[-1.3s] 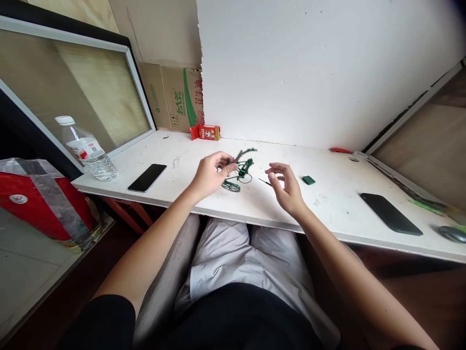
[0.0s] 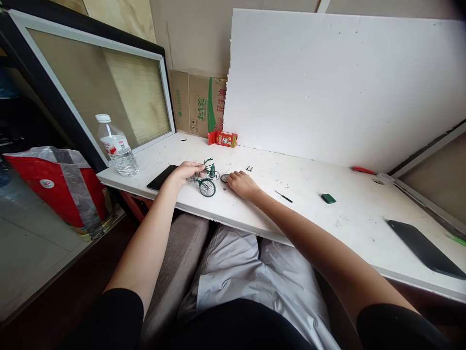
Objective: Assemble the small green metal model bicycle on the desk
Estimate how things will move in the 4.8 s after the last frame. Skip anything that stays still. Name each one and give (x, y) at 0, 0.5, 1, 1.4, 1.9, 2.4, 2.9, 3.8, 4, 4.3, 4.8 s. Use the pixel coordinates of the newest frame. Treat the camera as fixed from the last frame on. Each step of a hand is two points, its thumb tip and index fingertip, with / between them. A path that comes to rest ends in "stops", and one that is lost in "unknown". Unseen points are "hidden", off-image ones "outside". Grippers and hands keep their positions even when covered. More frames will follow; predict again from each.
green metal model bicycle: (205, 178) (203, 181) (208, 182) (208, 182) (208, 182) (208, 182) (208, 182) (208, 182) (208, 182) (207, 181) (212, 189)
loose spoked model wheel: (226, 178) (226, 178) (226, 178) (233, 178) (246, 180) (283, 192) (289, 194) (288, 194) (287, 192) (282, 195) (281, 195)
left hand: (210, 168)/(207, 169) (205, 173)/(199, 174) (220, 165)/(222, 163) (239, 186)/(234, 181) (240, 179)/(240, 181) (271, 188)/(269, 185) (275, 194)/(275, 188) (259, 175)/(258, 177) (208, 161)/(203, 162) (207, 178)/(200, 179) (211, 185)/(202, 183)
right hand: (227, 183)/(228, 182) (223, 187)/(224, 186) (238, 186)/(235, 188) (267, 197)/(266, 199) (268, 202)/(266, 198) (278, 194)/(276, 194) (281, 196)/(281, 195) (281, 194)/(280, 193) (280, 193)/(281, 192) (277, 196)/(276, 194) (276, 197)/(274, 196)

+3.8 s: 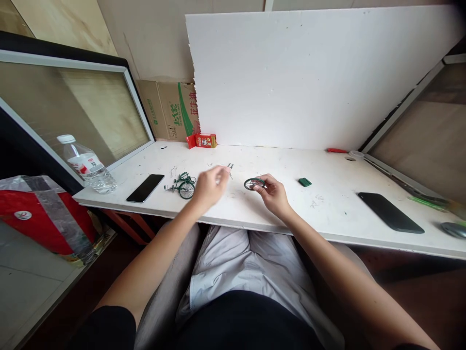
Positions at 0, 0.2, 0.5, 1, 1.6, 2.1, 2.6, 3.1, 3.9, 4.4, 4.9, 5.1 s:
green metal model bicycle: (182, 185) (182, 185) (183, 185) (188, 191) (197, 189) (214, 185) (230, 194) (231, 194) (235, 191) (239, 194) stops
loose spoked model wheel: (253, 184) (254, 182) (251, 185) (248, 186) (251, 186) (252, 195) hidden hidden hidden hidden (252, 198) (252, 198)
left hand: (228, 170)/(230, 173) (183, 165)/(180, 166) (187, 182)/(182, 183) (190, 187)/(183, 187) (199, 199)/(200, 180) (205, 188)/(212, 185) (225, 196)/(234, 193) (226, 200)/(234, 193) (229, 192)/(239, 186) (235, 192)/(245, 187) (244, 196)/(244, 184) (242, 196)/(244, 189)
right hand: (253, 185)/(254, 184) (254, 184)/(255, 183) (250, 187)/(251, 186) (248, 188)/(249, 187) (253, 184)/(254, 176) (250, 191)/(248, 181) (245, 199)/(233, 199) (247, 197)/(241, 196) (252, 195)/(242, 196) (254, 198)/(244, 199) (255, 186)/(250, 187) (250, 189)/(247, 190)

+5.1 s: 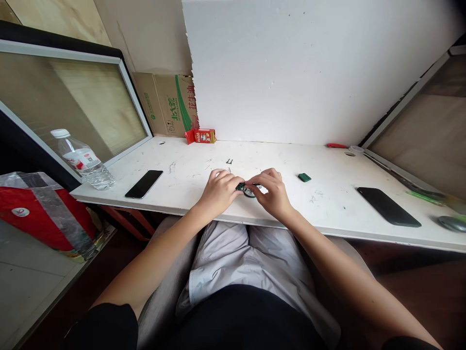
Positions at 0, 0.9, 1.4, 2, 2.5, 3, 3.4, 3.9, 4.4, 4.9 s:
left hand: (242, 192)/(244, 184) (239, 182)/(240, 183) (235, 179)/(238, 182) (235, 186)/(238, 187) (231, 189)/(241, 190) (236, 192)/(244, 194) (237, 192)/(246, 193) (237, 193)/(246, 196) (235, 191)/(245, 195) (237, 192)/(247, 192)
right hand: (250, 184)/(247, 186) (253, 187)/(250, 182) (257, 185)/(251, 180) (254, 186)/(247, 182) (252, 190)/(250, 186) (251, 192)/(248, 181) (252, 193)/(251, 180) (250, 195)/(250, 181) (250, 196)/(254, 182) (252, 194)/(257, 180)

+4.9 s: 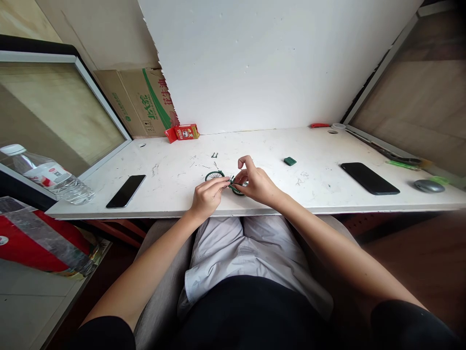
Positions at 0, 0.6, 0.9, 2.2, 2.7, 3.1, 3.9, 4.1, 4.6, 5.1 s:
left hand: (221, 186)/(231, 184) (226, 185)/(233, 186) (225, 185)/(233, 188) (221, 186)/(231, 191) stops

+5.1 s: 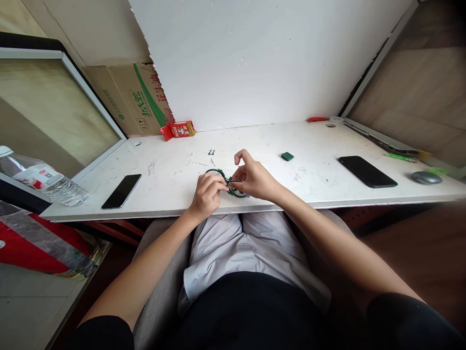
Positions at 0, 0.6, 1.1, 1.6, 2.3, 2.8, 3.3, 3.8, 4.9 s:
green metal model bicycle: (227, 183) (225, 180) (225, 178) (223, 178) (222, 181) (221, 179) (221, 178) (222, 178) (223, 173)
left hand: (219, 185)/(226, 190) (227, 182)/(225, 168) (227, 184)/(225, 177) (224, 181)/(223, 178) (227, 184)/(223, 182) (224, 182)/(218, 181) (223, 182)/(215, 187) (224, 183)/(221, 178) (221, 180)/(220, 181)
right hand: (233, 186)/(238, 166) (234, 182)/(231, 167) (239, 180)/(226, 172) (230, 176)/(226, 178) (230, 179)/(226, 184) (239, 176)/(229, 181) (240, 176)/(230, 180) (243, 172)/(234, 177) (230, 181)/(227, 180)

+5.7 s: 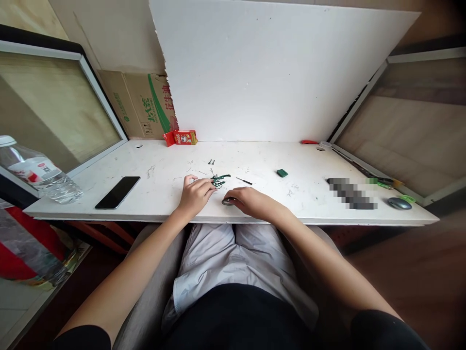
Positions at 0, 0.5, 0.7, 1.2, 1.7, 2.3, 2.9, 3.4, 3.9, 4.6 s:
green metal model bicycle: (217, 181) (220, 182) (220, 182) (224, 184) (224, 182) (225, 187) (222, 188) stops
loose spoked model wheel: (229, 200) (237, 184) (235, 182) (235, 182) (231, 181) (233, 182) (236, 179) (236, 179) (231, 179) (230, 181)
left hand: (214, 188)/(214, 190) (215, 188)/(216, 191) (218, 188)/(217, 190) (223, 190)/(221, 191) (222, 190)/(223, 190) (228, 190)/(228, 189) (228, 189)/(229, 182) (227, 189)/(228, 187) (223, 186)/(223, 183) (223, 188)/(226, 178)
right hand: (232, 202)/(225, 204) (238, 194)/(230, 183) (238, 186)/(231, 183) (232, 185)/(229, 183) (233, 190)/(228, 178) (233, 185)/(231, 179) (232, 189)/(225, 183) (234, 189)/(223, 183) (234, 184)/(232, 184) (232, 184)/(233, 181)

